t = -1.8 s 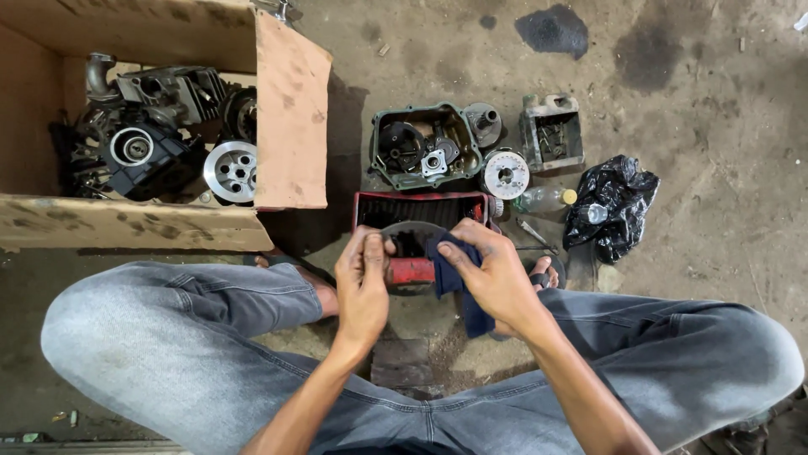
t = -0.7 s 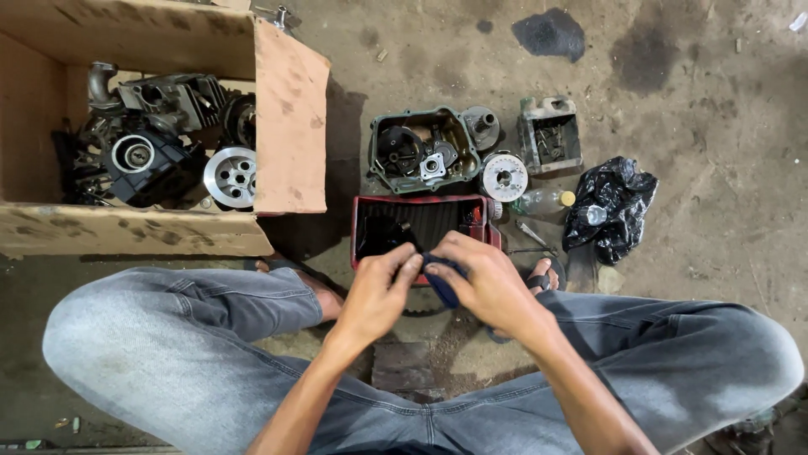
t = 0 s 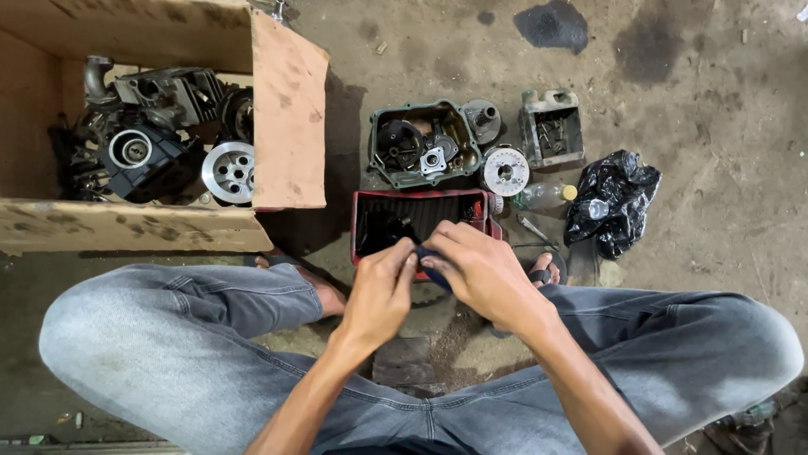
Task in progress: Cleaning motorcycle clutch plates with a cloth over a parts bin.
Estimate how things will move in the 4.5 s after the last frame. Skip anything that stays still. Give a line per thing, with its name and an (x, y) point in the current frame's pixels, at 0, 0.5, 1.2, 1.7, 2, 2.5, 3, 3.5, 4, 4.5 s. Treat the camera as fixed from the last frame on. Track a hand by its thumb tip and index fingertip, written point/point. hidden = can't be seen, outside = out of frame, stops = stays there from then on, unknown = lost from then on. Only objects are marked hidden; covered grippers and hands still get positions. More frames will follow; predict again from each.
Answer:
dark blue cloth: (432, 268) (441, 287) (407, 321) (414, 303) (444, 279) (457, 270) (411, 281) (427, 274) (433, 260) (411, 310)
steel clutch plate with inner teeth: (419, 276) (389, 237) (387, 223) (393, 226) (412, 235) (423, 256) (388, 223) (397, 229) (405, 230) (393, 217)
left hand: (410, 259)/(417, 274) (337, 238)/(366, 243) (338, 234)/(359, 237) (349, 240)/(369, 241) (365, 234)/(388, 243) (393, 245)/(410, 259) (340, 239)/(364, 243) (347, 227)/(373, 237) (360, 231)/(377, 237) (364, 229)/(386, 225)
right hand: (427, 261)/(431, 257) (431, 256)/(431, 263) (404, 267)/(392, 268) (409, 259)/(404, 271) (439, 239)/(432, 244) (438, 243)/(436, 240) (422, 243)/(408, 241) (426, 232)/(417, 237) (438, 211)/(427, 216) (388, 268)/(383, 266)

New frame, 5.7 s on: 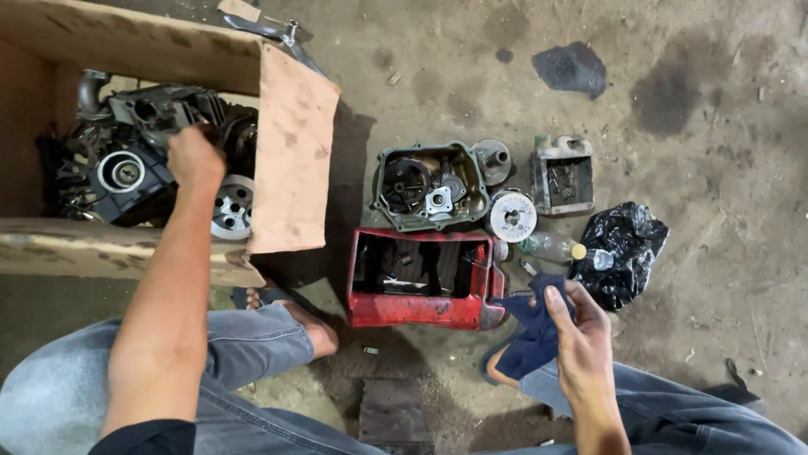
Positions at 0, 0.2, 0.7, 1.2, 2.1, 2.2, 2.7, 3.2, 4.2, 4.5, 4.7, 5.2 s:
dark blue cloth: (533, 326) (536, 328) (552, 336) (572, 336) (468, 381) (463, 382) (454, 383) (475, 382) (437, 394) (446, 399) (437, 378) (394, 383)
clutch friction plate with outer tabs: hidden hidden hidden hidden (429, 370) (426, 376) (425, 397) (423, 365) (428, 382) (431, 374) (429, 370) (420, 371)
left hand: (202, 149)/(207, 142) (192, 110)/(195, 101) (426, 178)/(435, 169) (429, 169)/(433, 162) (417, 342)/(434, 335) (415, 349)/(432, 343) (417, 373)/(420, 368) (398, 331)/(408, 314) (393, 338)/(449, 323) (392, 329)/(444, 330) (392, 332)/(450, 319) (371, 333)/(439, 312)
right hand: (549, 295)/(542, 291) (552, 302)/(547, 295) (577, 308)/(572, 294) (643, 313)/(600, 289) (445, 356)/(444, 344) (447, 358)/(445, 348) (435, 370)/(439, 355) (465, 351)/(480, 310) (438, 370)/(441, 342) (449, 354)/(445, 334) (438, 356)/(431, 325) (399, 403)/(378, 367)

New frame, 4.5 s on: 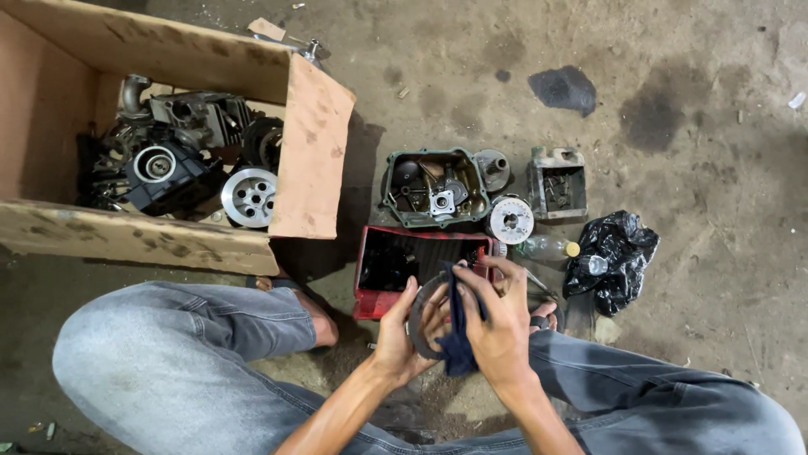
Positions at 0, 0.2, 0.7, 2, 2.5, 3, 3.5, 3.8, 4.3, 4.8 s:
dark blue cloth: (460, 329) (450, 317) (414, 316) (421, 294) (441, 315) (412, 314) (426, 308) (425, 347) (399, 341) (407, 328)
clutch friction plate with outer tabs: (444, 316) (442, 313) (436, 308) (436, 308) (434, 311) (426, 302) (421, 298) (411, 288) (412, 300) (428, 307)
left hand: (408, 281)/(453, 287) (410, 279)/(460, 274) (394, 273)/(452, 259) (404, 275)/(452, 253) (402, 274)/(443, 287) (385, 254)/(453, 249) (387, 253)/(443, 243) (367, 253)/(429, 230) (378, 261)/(435, 241) (392, 269)/(448, 259)
right hand: (461, 291)/(458, 271) (450, 300)/(445, 268) (417, 336)/(400, 298) (417, 316)/(404, 282) (437, 302)/(420, 272) (423, 335)/(388, 309) (432, 325)/(410, 296) (421, 353)/(413, 321) (404, 357)/(396, 342) (402, 329)/(395, 311)

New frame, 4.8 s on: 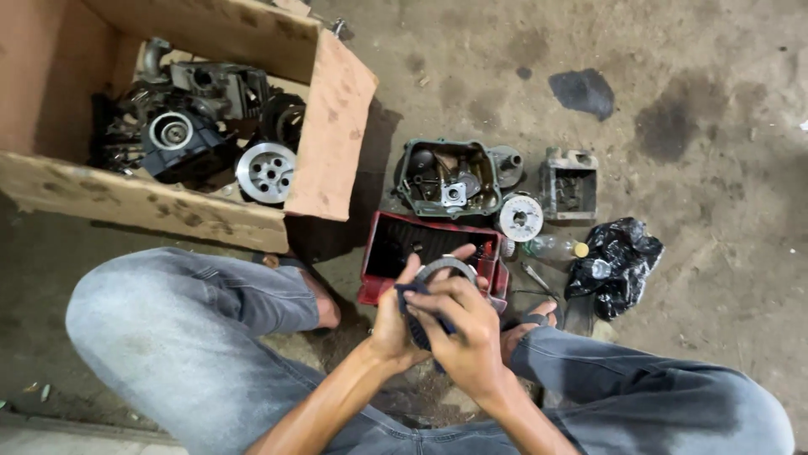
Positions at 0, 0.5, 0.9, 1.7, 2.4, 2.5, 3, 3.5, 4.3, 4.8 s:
dark blue cloth: (423, 316) (428, 340) (473, 308) (492, 303) (468, 269) (457, 268) (457, 270) (447, 270) (499, 287) (487, 297)
clutch friction plate with outer tabs: (444, 297) (432, 290) (449, 305) (453, 299) (448, 293) (445, 292) (444, 296) (440, 289) (428, 276) (427, 275)
left hand: (412, 257)/(467, 251) (399, 246)/(459, 235) (427, 265)/(453, 232) (417, 309)/(465, 262) (421, 286)/(460, 258) (420, 286)/(456, 257) (414, 286)/(447, 279) (411, 283)/(440, 275) (389, 275)/(441, 226) (383, 265)/(414, 270)
right hand: (417, 316)/(413, 298) (419, 346)/(413, 330) (458, 288)/(461, 259) (478, 285)/(482, 264) (453, 293)/(451, 251) (444, 294)/(437, 250) (453, 284)/(433, 249) (446, 293)/(425, 257) (502, 288)/(502, 242) (472, 282)/(473, 272)

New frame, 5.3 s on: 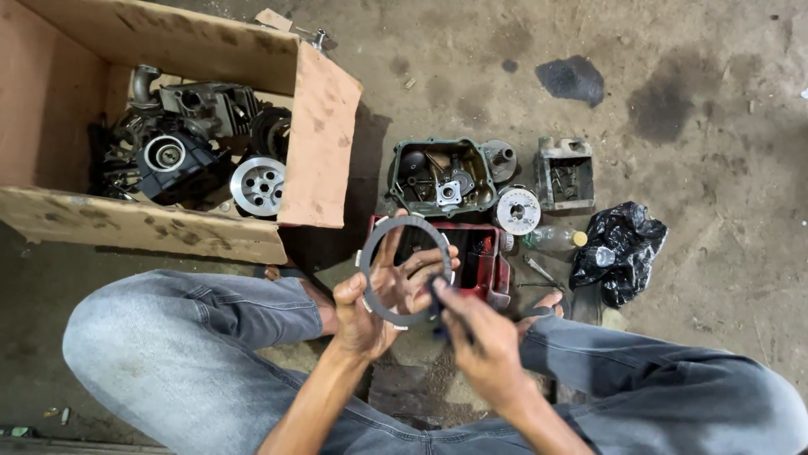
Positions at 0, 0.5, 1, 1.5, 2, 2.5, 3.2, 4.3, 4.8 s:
dark blue cloth: (444, 310) (437, 306) (449, 269) (445, 309) (437, 308) (408, 340) (406, 374) (407, 337) (429, 328)
clutch friction plate with outer tabs: (405, 270) (394, 271) (416, 282) (399, 273) (390, 270) (392, 272) (382, 274) (376, 282) (391, 276)
left hand: (364, 283)/(399, 212) (356, 285)/(390, 212) (389, 294)/(420, 225) (368, 290)/(392, 213) (362, 291)/(375, 213) (353, 298)/(384, 217) (353, 310)/(370, 216) (334, 304)/(375, 220) (364, 298)/(387, 219)
right hand: (443, 316)/(438, 285) (432, 318)/(441, 273) (458, 284)/(454, 237) (453, 314)/(445, 270) (438, 321)/(431, 280) (421, 348)/(408, 308) (413, 349)/(402, 312) (415, 347)/(400, 317) (429, 331)/(428, 293)

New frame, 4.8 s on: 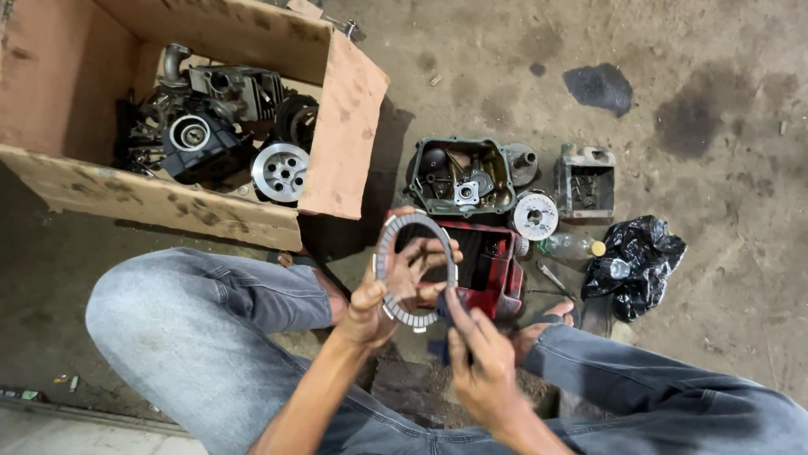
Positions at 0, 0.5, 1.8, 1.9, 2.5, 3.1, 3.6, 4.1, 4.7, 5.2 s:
dark blue cloth: (447, 326) (433, 332) (476, 317) (473, 320) (479, 318) (487, 315) (519, 302) (471, 325) (458, 328) (458, 334)
clutch friction plate with outer tabs: (415, 270) (431, 268) (464, 310) (466, 300) (472, 308) (470, 313) (466, 298) (462, 306) (460, 288) (457, 282)
left hand: (388, 291)/(415, 212) (425, 314)/(416, 216) (453, 334)/(476, 252) (444, 319)/(470, 239) (453, 324)/(483, 253) (450, 306)/(481, 286) (427, 282)/(478, 250) (442, 298)/(471, 277) (436, 317)/(463, 241) (435, 319)/(453, 236)
right hand: (447, 329)/(449, 291) (429, 343)/(423, 303) (455, 300)/(463, 282) (449, 309)/(459, 296) (468, 287)/(482, 278) (470, 273)/(489, 272) (526, 260)/(541, 245) (458, 285)/(480, 287) (443, 305)/(466, 308) (437, 317)/(469, 324)

